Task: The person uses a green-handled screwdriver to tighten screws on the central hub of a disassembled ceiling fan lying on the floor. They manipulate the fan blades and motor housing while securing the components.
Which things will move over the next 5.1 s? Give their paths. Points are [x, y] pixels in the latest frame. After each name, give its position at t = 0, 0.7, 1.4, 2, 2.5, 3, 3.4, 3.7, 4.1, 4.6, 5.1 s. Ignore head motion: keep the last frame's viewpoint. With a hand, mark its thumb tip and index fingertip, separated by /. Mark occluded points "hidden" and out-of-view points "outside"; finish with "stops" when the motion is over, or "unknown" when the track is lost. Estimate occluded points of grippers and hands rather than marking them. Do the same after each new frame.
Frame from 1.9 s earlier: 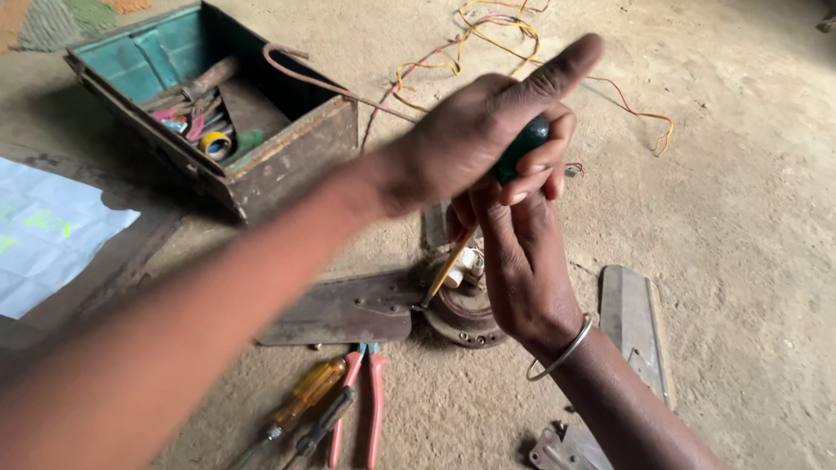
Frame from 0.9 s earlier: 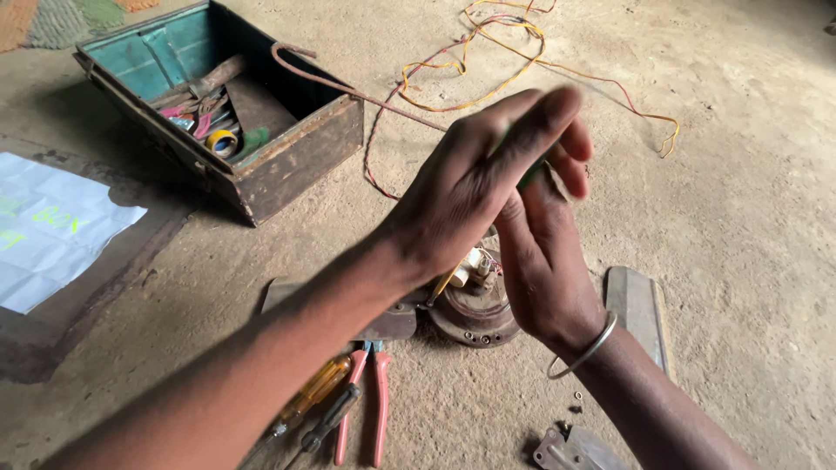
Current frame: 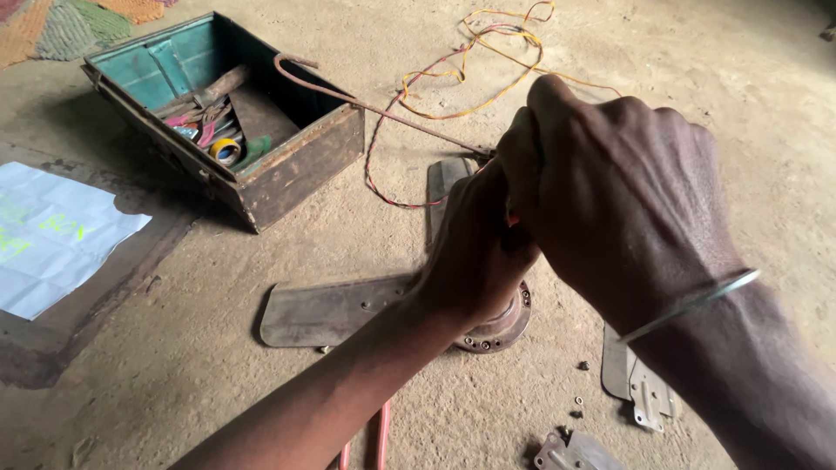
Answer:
green-handled screwdriver: [513, 215] [525, 171] [528, 168] [545, 167] [525, 198] [532, 172] [536, 170] [538, 173] [529, 172] stops
left hand: [553, 204]/[540, 168] [536, 217]/[539, 176] [538, 219]/[528, 198] [563, 201]/[546, 229] [556, 218]/[542, 219] [541, 218]/[525, 220] [545, 223]/[533, 225] [542, 220]/[532, 221] [541, 215]/[532, 216] [530, 217]/[518, 226] [542, 219]/[521, 227]
right hand: [518, 121]/[556, 168] [494, 157]/[559, 160] [511, 123]/[551, 177] [514, 125]/[559, 169] [525, 132]/[554, 171] [493, 157]/[539, 169] [498, 160]/[537, 168] [498, 157]/[539, 170] [493, 157]/[539, 164] [482, 159]/[525, 171] [503, 141]/[544, 170]

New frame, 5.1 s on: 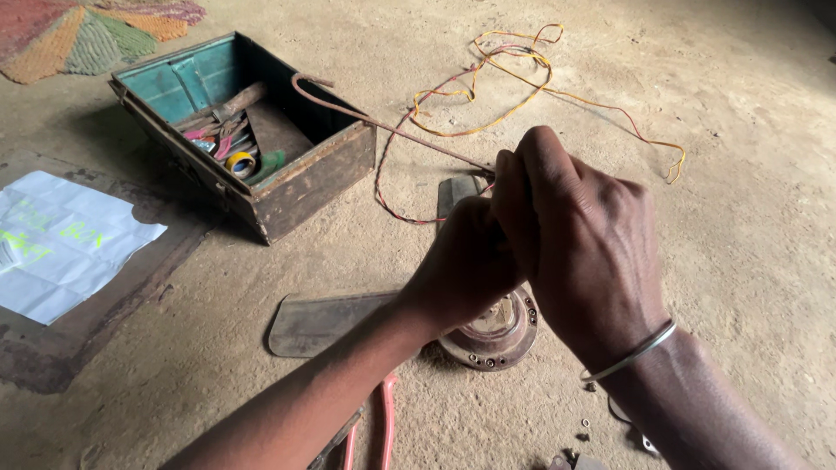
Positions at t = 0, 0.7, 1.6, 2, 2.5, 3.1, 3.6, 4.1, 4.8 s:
left hand: [539, 235]/[520, 242] [542, 250]/[531, 234] [535, 243]/[533, 220] [527, 231]/[534, 213] [520, 233]/[521, 214] [501, 224]/[519, 209] [506, 244]/[515, 212] [504, 234]/[511, 206] [503, 232]/[504, 201]
right hand: [500, 165]/[538, 191] [488, 169]/[525, 182] [482, 196]/[517, 177] [489, 202]/[515, 202] [475, 195]/[503, 191] [495, 207]/[515, 192] [493, 209]/[512, 190] [499, 211]/[517, 185] [498, 202]/[514, 168]

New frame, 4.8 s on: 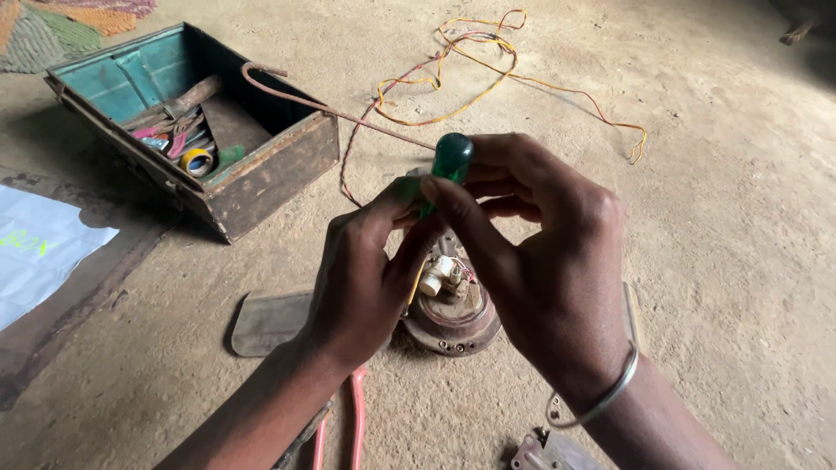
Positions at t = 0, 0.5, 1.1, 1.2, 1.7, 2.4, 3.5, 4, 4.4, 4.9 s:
green-handled screwdriver: [447, 171] [438, 186] [444, 190] [444, 188] [443, 190] [438, 187] [458, 180] [452, 182] [443, 184] [441, 181]
left hand: [448, 218]/[449, 186] [450, 224]/[443, 202] [454, 220]/[449, 190] [455, 223]/[451, 189] [451, 220]/[441, 199] [447, 223]/[442, 190] [449, 220]/[452, 182] [455, 217]/[452, 186] [453, 208]/[453, 182] [443, 210]/[445, 173]
right hand: [433, 185]/[449, 149] [430, 180]/[448, 154] [437, 186]/[459, 157] [432, 179]/[454, 151] [437, 182]/[451, 141] [425, 190]/[433, 134] [435, 174]/[459, 123] [441, 174]/[462, 138] [439, 184]/[454, 136] [437, 184]/[449, 132]

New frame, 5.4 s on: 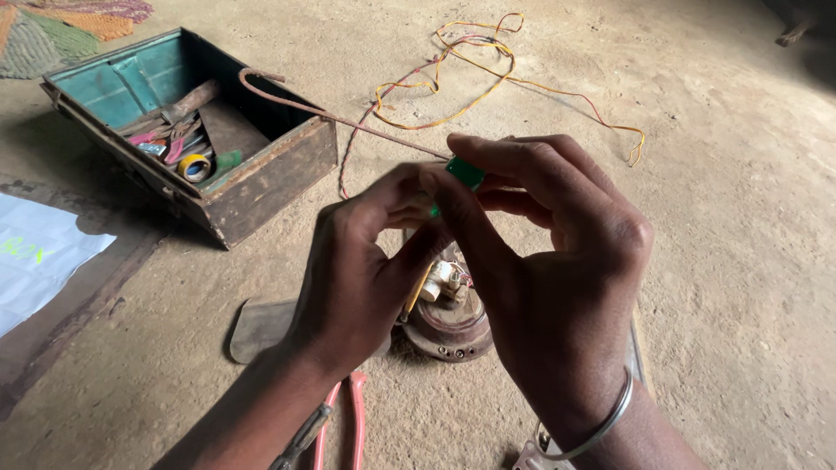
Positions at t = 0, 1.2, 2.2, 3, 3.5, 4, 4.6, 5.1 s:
green-handled screwdriver: [452, 187] [457, 196] [462, 182] [454, 184] [455, 187] [451, 182] [463, 174] [463, 175]
left hand: [457, 224]/[456, 184] [472, 233]/[455, 201] [465, 217]/[462, 171] [466, 209]/[456, 176] [472, 215]/[461, 193] [452, 219]/[452, 176] [458, 214]/[462, 167] [460, 210]/[461, 179]
right hand: [438, 192]/[451, 138] [434, 194]/[449, 145] [455, 176]/[470, 127] [453, 180]/[452, 130] [443, 181]/[451, 129] [441, 191]/[446, 129] [451, 171]/[462, 124] [452, 168]/[476, 119]

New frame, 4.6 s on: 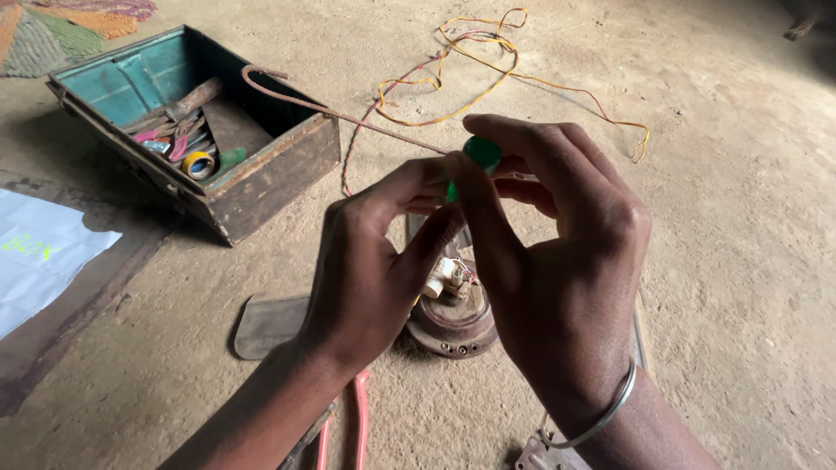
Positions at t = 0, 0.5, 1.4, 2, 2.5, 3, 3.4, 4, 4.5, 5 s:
green-handled screwdriver: [469, 171] [468, 172] [465, 181] [474, 182] [474, 183] [472, 197] [464, 179] [461, 187] [460, 185] [469, 181]
left hand: [463, 211]/[467, 164] [465, 207]/[466, 176] [469, 216]/[465, 176] [473, 213]/[461, 175] [476, 220]/[482, 170] [480, 228]/[472, 192] [463, 211]/[478, 181] [478, 221]/[480, 200] [468, 215]/[472, 197] [467, 223]/[482, 195]
right hand: [457, 168]/[468, 120] [458, 165]/[482, 115] [443, 175]/[470, 134] [443, 186]/[469, 129] [455, 188]/[474, 131] [456, 198]/[470, 141] [455, 188]/[475, 133] [452, 190]/[457, 132] [452, 187]/[450, 124] [459, 184]/[458, 119]

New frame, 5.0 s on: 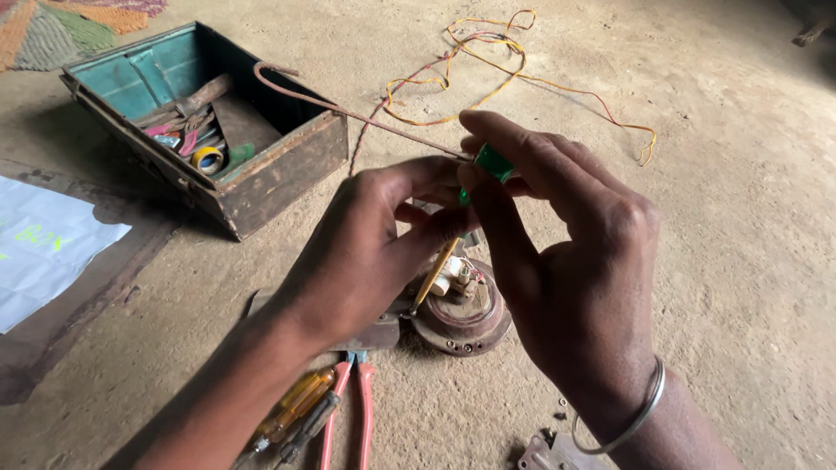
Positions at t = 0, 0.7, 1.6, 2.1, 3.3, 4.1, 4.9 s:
left hand: [479, 217]/[494, 190] [481, 217]/[484, 187] [486, 223]/[487, 177] [480, 224]/[474, 178] [485, 216]/[483, 175] [478, 207]/[478, 168] [487, 207]/[483, 177]
right hand: [473, 178]/[473, 112] [461, 193]/[471, 104] [473, 169]/[527, 141] [466, 176]/[506, 150] [470, 171]/[493, 122] [454, 184]/[475, 117] [463, 177]/[467, 113]

